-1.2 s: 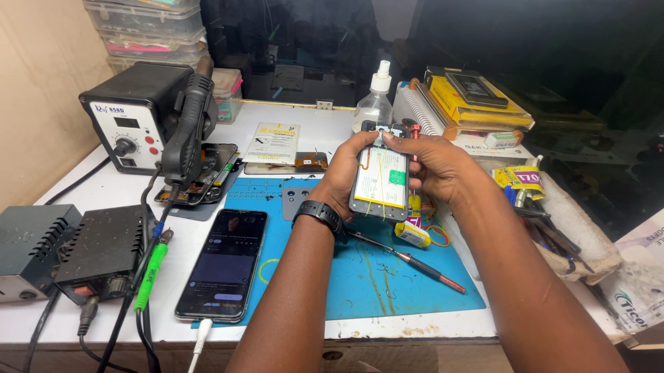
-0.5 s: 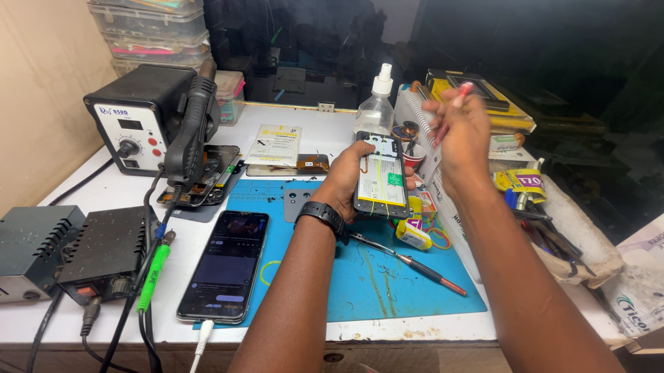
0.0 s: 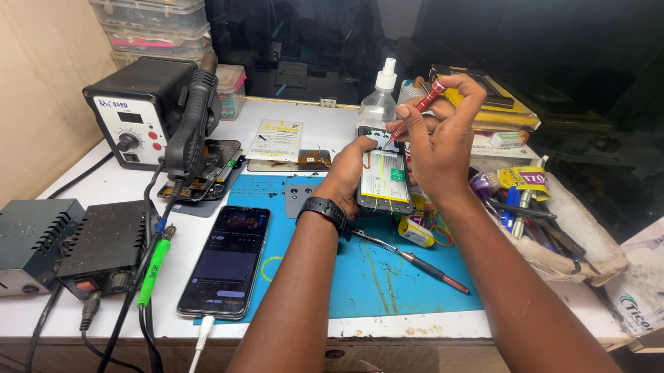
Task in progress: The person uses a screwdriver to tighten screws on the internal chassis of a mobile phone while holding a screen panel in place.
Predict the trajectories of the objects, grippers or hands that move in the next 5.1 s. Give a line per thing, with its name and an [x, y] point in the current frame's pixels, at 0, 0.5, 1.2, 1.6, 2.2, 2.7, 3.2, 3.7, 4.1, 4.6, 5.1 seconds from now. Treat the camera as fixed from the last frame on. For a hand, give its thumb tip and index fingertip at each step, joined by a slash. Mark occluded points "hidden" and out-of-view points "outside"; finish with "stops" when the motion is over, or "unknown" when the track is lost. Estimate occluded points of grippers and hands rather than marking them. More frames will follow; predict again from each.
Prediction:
opened phone with exposed battery: [384, 172] [384, 172] [384, 172] [384, 173] [385, 174] [386, 174] [383, 175] [385, 177] [384, 177] [380, 173] [363, 159]
red precision screwdriver: [415, 111] [417, 112] [417, 113] [419, 112] [417, 113] [416, 114] [405, 115] [406, 113] [406, 117] [407, 112] [432, 98]
left hand: [373, 141]/[395, 146] [373, 140]/[398, 147] [374, 140]/[397, 146] [375, 140]/[401, 146] [375, 142]/[399, 147] [375, 141]/[397, 147] [375, 145]/[402, 155] [380, 147]/[407, 155] [377, 145]/[402, 151] [373, 143]/[399, 151] [349, 131]/[380, 132]
right hand: [405, 107]/[438, 84] [409, 106]/[442, 84] [408, 106]/[441, 86] [410, 104]/[443, 84] [409, 107]/[442, 86] [407, 107]/[440, 87] [407, 106]/[430, 88] [401, 110]/[426, 84] [395, 111]/[429, 85] [400, 113]/[435, 85] [425, 100]/[456, 67]

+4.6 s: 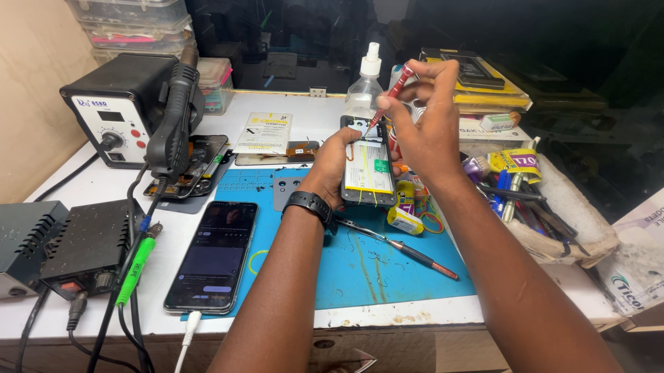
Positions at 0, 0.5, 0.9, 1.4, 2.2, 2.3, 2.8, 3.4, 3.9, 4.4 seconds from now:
opened phone with exposed battery: [367, 163] [349, 150] [286, 132] [289, 131] [351, 149] stops
red precision screwdriver: [389, 98] [412, 83] [361, 170] [346, 167] [394, 115] [394, 116] [392, 116] [386, 110] [386, 114] [389, 115]
left hand: [357, 132]/[386, 140] [333, 121]/[365, 121] [244, 120]/[273, 108] [234, 118]/[276, 103] [316, 96]/[375, 118] stops
right hand: [382, 100]/[415, 69] [405, 86]/[435, 49] [355, 184]/[360, 172] [351, 180]/[360, 171] [374, 118]/[374, 122] [375, 118]/[375, 119] [380, 126]/[373, 126] [373, 112]/[378, 119] [370, 119]/[375, 124] [371, 122]/[372, 130]

